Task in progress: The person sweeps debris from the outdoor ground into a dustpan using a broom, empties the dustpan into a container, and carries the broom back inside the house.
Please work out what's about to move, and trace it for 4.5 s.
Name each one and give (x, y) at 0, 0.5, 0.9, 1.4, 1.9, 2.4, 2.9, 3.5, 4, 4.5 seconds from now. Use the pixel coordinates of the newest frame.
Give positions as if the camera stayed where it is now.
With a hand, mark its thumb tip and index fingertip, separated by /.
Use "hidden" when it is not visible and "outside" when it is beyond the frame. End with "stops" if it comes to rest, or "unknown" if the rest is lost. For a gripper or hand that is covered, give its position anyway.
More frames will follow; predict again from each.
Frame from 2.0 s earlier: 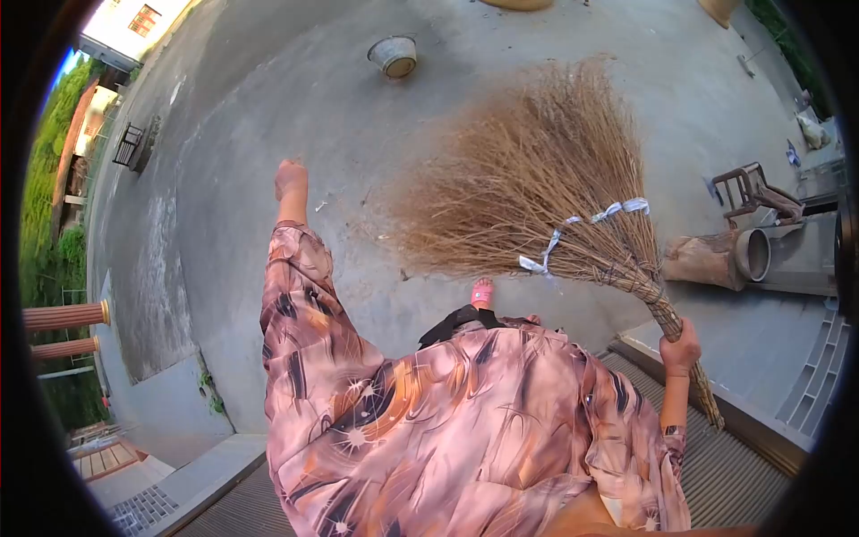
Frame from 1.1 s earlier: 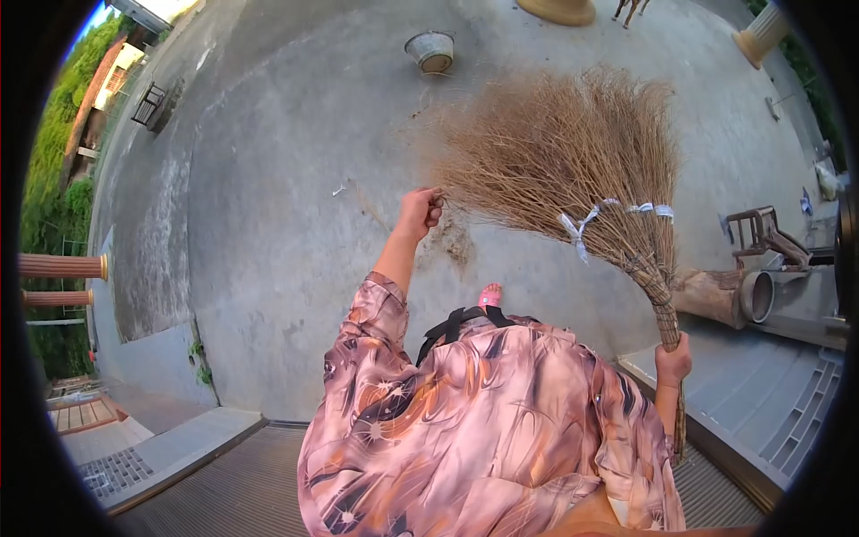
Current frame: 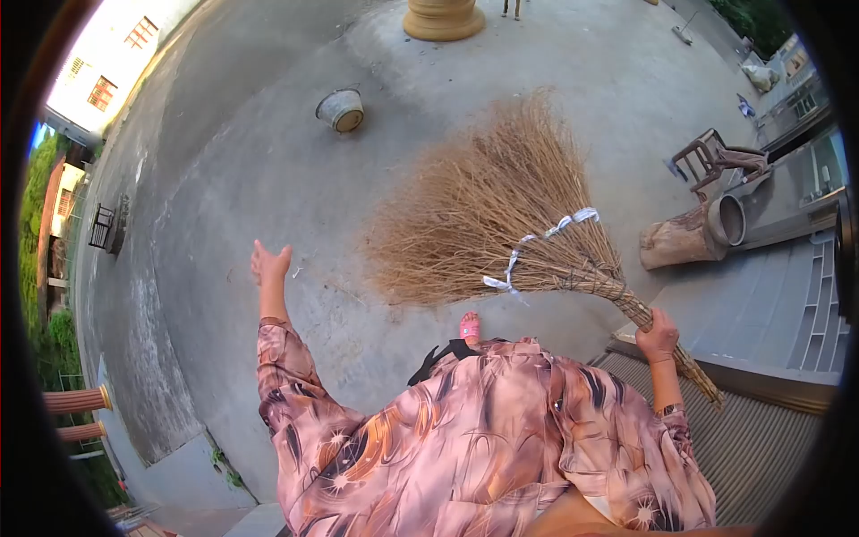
straw broom: (557, 264) (581, 313) (667, 246) (668, 193) (686, 111) (695, 83) (711, 62) (747, 88) (763, 132) (756, 103)
left hand: (291, 249)/(260, 242) (442, 215)/(427, 192) (490, 189)/(481, 176) (488, 198)/(485, 194) (579, 68)/(573, 71) (630, 47)/(625, 49) (653, 42)/(649, 44) (690, 42)/(687, 44) (684, 36)/(682, 37) (701, 46)/(700, 48)
right hand: (648, 327)/(656, 312) (660, 367)/(663, 356) (648, 320)/(651, 321) (666, 237)/(667, 241) (688, 135)/(689, 140) (701, 99)/(700, 105) (714, 73)/(715, 78) (741, 86)/(742, 92) (746, 118)/(746, 120) (740, 82)/(740, 87)

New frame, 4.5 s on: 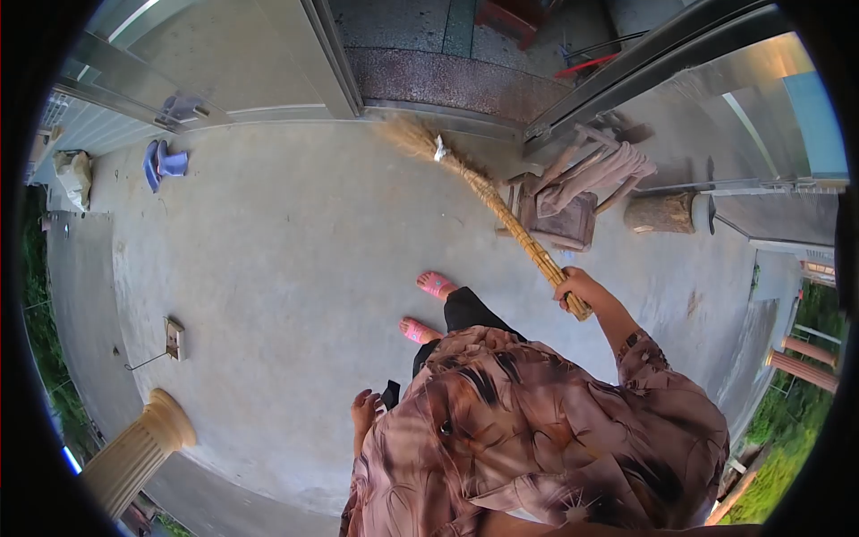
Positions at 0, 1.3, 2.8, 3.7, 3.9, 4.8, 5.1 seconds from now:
straw broom: (463, 170) (197, 257) (124, 277) (122, 330) (140, 375) (332, 390) (507, 403)
long-handled metal dustpan: (174, 338) (174, 338) (150, 332) (140, 315) (130, 325) (251, 347) (331, 294)
left hand: (373, 396)/(371, 389) (272, 423)/(275, 418) (128, 356)/(130, 364) (106, 351)/(106, 355) (86, 365)/(87, 371) (195, 349)/(191, 352) (261, 342)/(253, 345)
right hand: (556, 295)/(556, 284) (254, 281)/(256, 279) (124, 313)/(125, 316) (139, 380)/(140, 374) (164, 432)/(162, 421) (374, 450)/(360, 445) (525, 466)/(514, 456)

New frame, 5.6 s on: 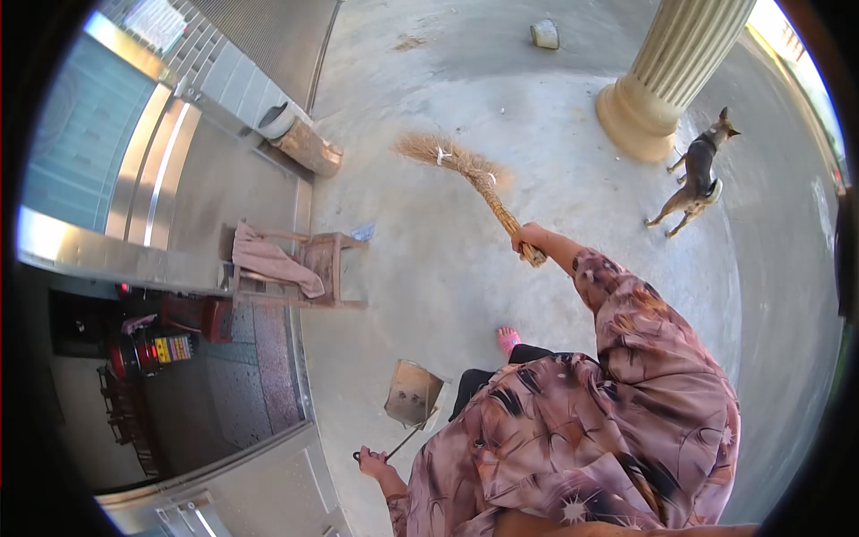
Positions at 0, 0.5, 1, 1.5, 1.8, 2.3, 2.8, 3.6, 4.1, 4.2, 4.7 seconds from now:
straw broom: (472, 170) (547, 155) (466, 74) (444, 8) (446, 2) outside outside outside outside outside outside
long-handled metal dustpan: (415, 393) (385, 209) (378, 85) (357, 28) (354, 10) outside (342, 0) outside outside outside outside
left hand: (363, 448)/(366, 454) (348, 245)/(345, 251) (322, 99)/(320, 104) (317, 36)/(314, 39) (315, 18)/(312, 21) (319, 0)/(316, 1) (309, 3)/(308, 4) outside outside outside outside
right hand: (516, 249)/(520, 247) (553, 184)/(555, 188) (447, 76)/(446, 77) (460, 27)/(451, 30) (435, 16)/(435, 18) outside (393, 4)/(393, 5) outside outside outside outside

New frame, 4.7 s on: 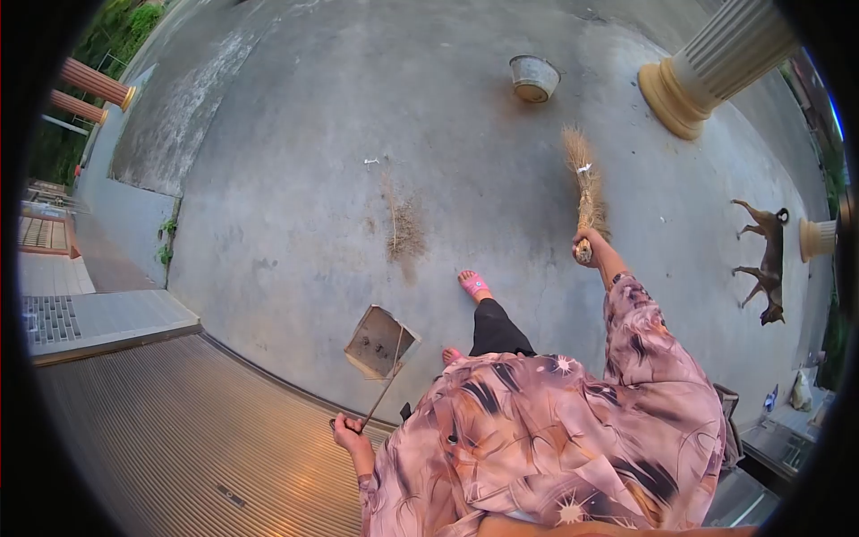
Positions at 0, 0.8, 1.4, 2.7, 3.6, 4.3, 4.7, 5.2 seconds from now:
straw broom: (588, 201) (371, 155) (238, 257) (253, 123) (291, 88) (292, 127) (326, 216) (335, 108)
long-handled metal dustpan: (381, 342) (344, 327) (280, 347) (196, 205) (235, 100) (307, 98) (350, 107) (370, 102)
pile of dirt and debris: (404, 232) (404, 232) (404, 232) (404, 232) (404, 232) (404, 232) (404, 232) (395, 188)
left hand: (340, 414)/(343, 422) (318, 417)/(321, 425) (263, 412)/(264, 417) (158, 233)/(156, 236) (198, 95)/(195, 98) (294, 82)/(294, 82) (324, 106)/(329, 107) (347, 124)/(351, 127)
right hand: (576, 237)/(577, 239) (462, 235)/(457, 237) (276, 242)/(273, 256) (269, 153)/(263, 158) (277, 127)/(277, 121) (177, 187)/(196, 183) (264, 200)/(263, 203) (238, 127)/(248, 132)

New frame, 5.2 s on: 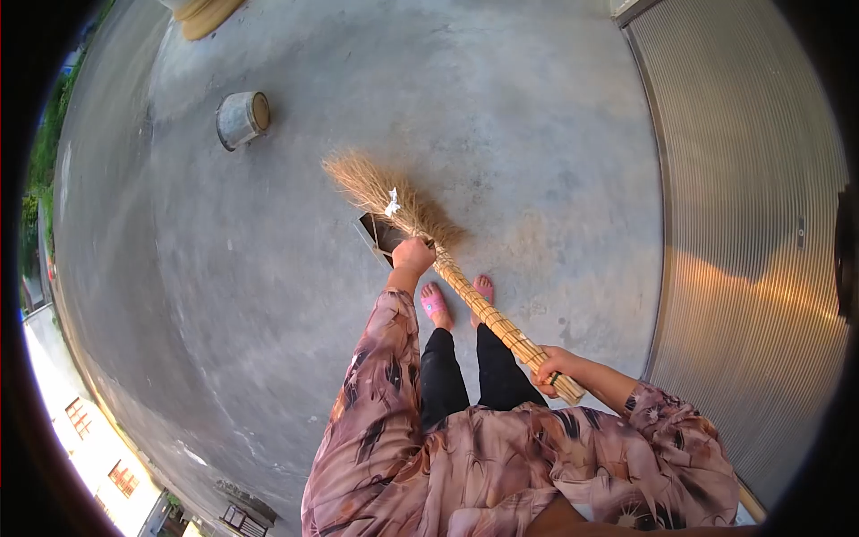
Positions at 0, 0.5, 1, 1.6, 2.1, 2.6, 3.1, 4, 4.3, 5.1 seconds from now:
straw broom: (436, 255) (438, 177) (358, 276) (312, 200) (318, 329) (354, 291) (408, 258) (349, 152) (342, 249) (346, 312)
long-handled metal dustpan: (385, 235) (378, 240) (350, 257) (324, 286) (321, 287) (330, 318) (318, 354) (353, 378) (349, 376) (344, 393)
pile of dirt and debris: (438, 212) (390, 237) (372, 252) (351, 269) (353, 284) (355, 300) (336, 340) (378, 370) (376, 365) (370, 371)
left hand: (431, 248)/(428, 245) (389, 272)/(385, 269) (375, 282)/(372, 283) (342, 301)/(341, 301) (336, 309)/(336, 309) (307, 351)/(315, 357) (317, 404)/(326, 407) (354, 424)/(363, 429) (360, 414)/(365, 418) (360, 409)/(362, 410)
right hand: (541, 378)/(530, 365) (561, 336)/(554, 311) (527, 403)/(503, 388) (443, 319)/(440, 297) (491, 406)/(473, 393) (613, 440)/(583, 407) (515, 331)/(508, 328) (410, 199)/(415, 197) (459, 294)/(458, 283) (506, 354)/(497, 331)

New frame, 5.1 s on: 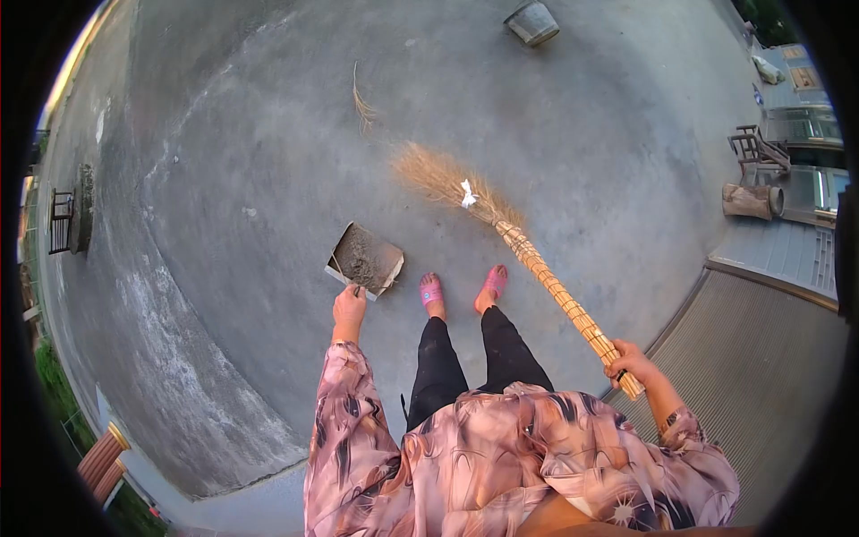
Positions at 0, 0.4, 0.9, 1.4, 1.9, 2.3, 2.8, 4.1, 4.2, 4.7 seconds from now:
straw broom: (507, 231) (489, 220) (369, 266) (354, 284) (347, 138) (420, 28) (361, 53) outside outside outside
long-handled metal dustpan: (365, 260) (355, 256) (348, 266) (333, 300) (323, 266) (296, 184) (277, 125) (165, 15) (166, 13) outside
pile of dirt and debris: (360, 260) (351, 257) (346, 268) (334, 267) (322, 266) (293, 185) (272, 127) (163, 17) (164, 14) outside
loose straw twig: (360, 102) (360, 102) (360, 102) (360, 102) (360, 102) (360, 102) hidden (180, 80) (177, 76) (175, 40)
left hand: (363, 288)/(357, 290) (366, 288)/(361, 288) (360, 298)/(358, 295) (349, 311)/(345, 311) (317, 281)/(310, 284) (298, 205)/(293, 210) (286, 134)/(283, 141) (150, 28)/(151, 31) (148, 28)/(149, 30) outside/(151, 2)
right hand: (609, 371)/(603, 355) (530, 342)/(530, 337) (584, 370)/(552, 356) (497, 330)/(489, 323) (561, 236)/(536, 215) (517, 102)/(515, 91) (473, 62)/(470, 62) outside outside outside

